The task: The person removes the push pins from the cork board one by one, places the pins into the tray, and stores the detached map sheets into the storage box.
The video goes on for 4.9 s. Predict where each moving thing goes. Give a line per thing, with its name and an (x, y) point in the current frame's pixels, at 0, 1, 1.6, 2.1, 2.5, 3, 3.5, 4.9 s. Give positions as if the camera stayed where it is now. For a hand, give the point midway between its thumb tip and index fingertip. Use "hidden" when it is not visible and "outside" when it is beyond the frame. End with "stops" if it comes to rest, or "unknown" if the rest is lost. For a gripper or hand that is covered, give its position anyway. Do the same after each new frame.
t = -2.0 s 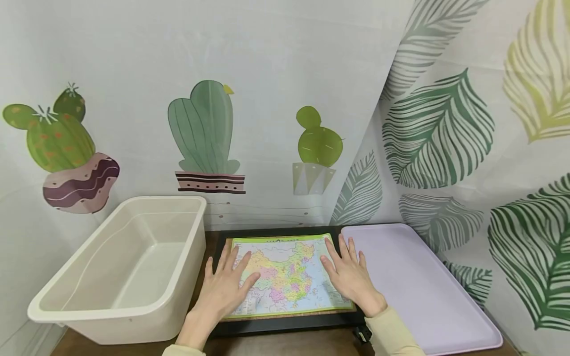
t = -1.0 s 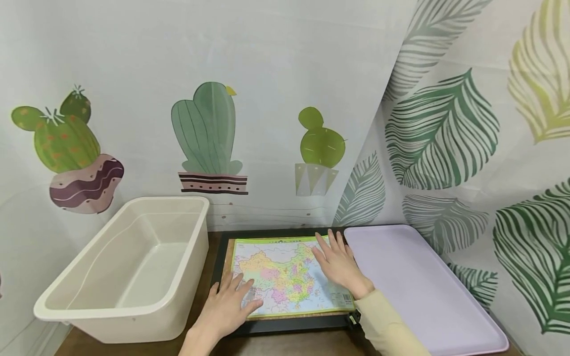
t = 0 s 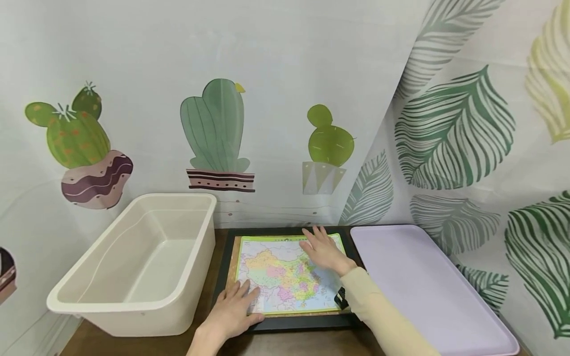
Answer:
right hand: (303, 237) (289, 239) stops

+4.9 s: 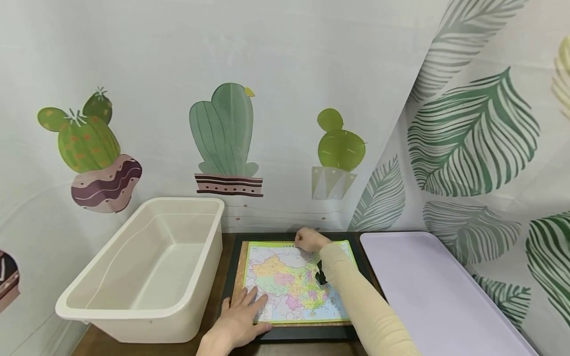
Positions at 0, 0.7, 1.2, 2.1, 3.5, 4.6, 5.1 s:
small dark push pin: hidden (295, 244) (299, 244) (350, 247) (403, 274) (414, 288) (414, 288)
right hand: (298, 246) (297, 243) (300, 242) (353, 249) (409, 276) (420, 289) unknown

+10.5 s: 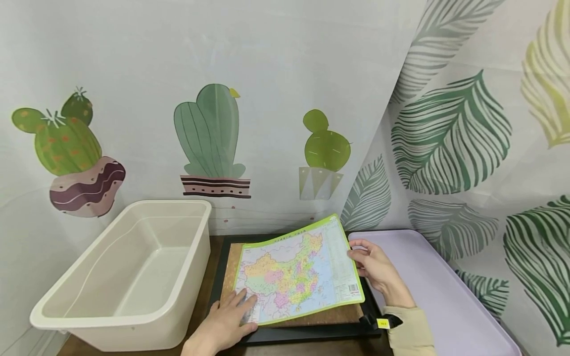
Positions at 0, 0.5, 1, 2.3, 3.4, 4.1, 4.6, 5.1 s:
colorful map sheet with green border: (296, 274) (300, 268) (304, 259) (292, 247) (269, 243) (228, 221) (188, 229) (174, 247)
left hand: (258, 313) (257, 311) (259, 302) (151, 299) (106, 321) stops
right hand: (348, 250) (354, 247) (359, 243) (362, 236) (342, 234) (301, 216) (259, 209) (232, 217)

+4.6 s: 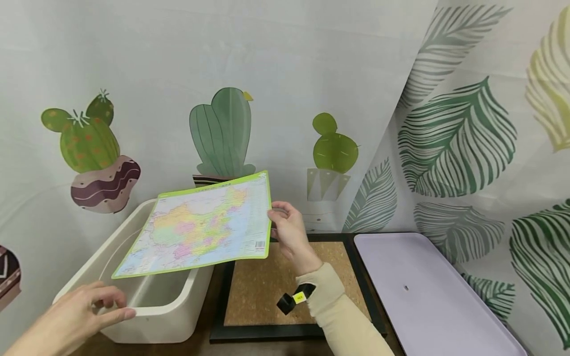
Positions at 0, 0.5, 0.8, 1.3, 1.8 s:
colorful map sheet with green border: (201, 225) (187, 243) (185, 247) (184, 260) (178, 270)
right hand: (270, 208) (244, 215) (234, 216) (224, 221) (211, 223)

